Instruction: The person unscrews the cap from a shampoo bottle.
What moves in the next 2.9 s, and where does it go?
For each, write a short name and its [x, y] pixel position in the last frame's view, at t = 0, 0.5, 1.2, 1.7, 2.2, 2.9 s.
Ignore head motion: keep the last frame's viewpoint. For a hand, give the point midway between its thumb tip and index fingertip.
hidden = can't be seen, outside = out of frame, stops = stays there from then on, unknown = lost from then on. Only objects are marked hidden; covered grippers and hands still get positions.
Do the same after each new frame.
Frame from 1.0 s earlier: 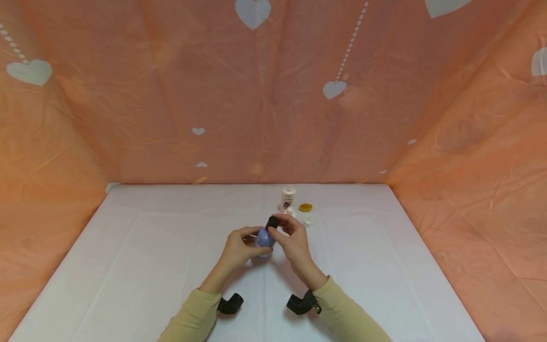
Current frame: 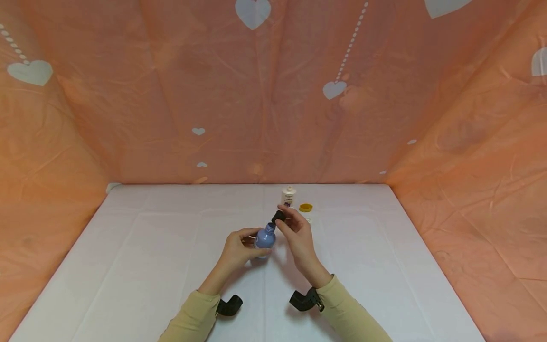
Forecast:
blue shampoo bottle: [265, 241] [266, 242] [269, 241] [276, 240] [281, 240] [287, 239]
black bottle cap: [279, 218] [288, 218] [296, 224] [306, 229] [312, 235] [312, 238]
left hand: [264, 241] [265, 241] [267, 240] [273, 239] [280, 239] [286, 238]
right hand: [274, 214] [286, 215] [292, 217] [302, 226] [308, 235] [308, 238]

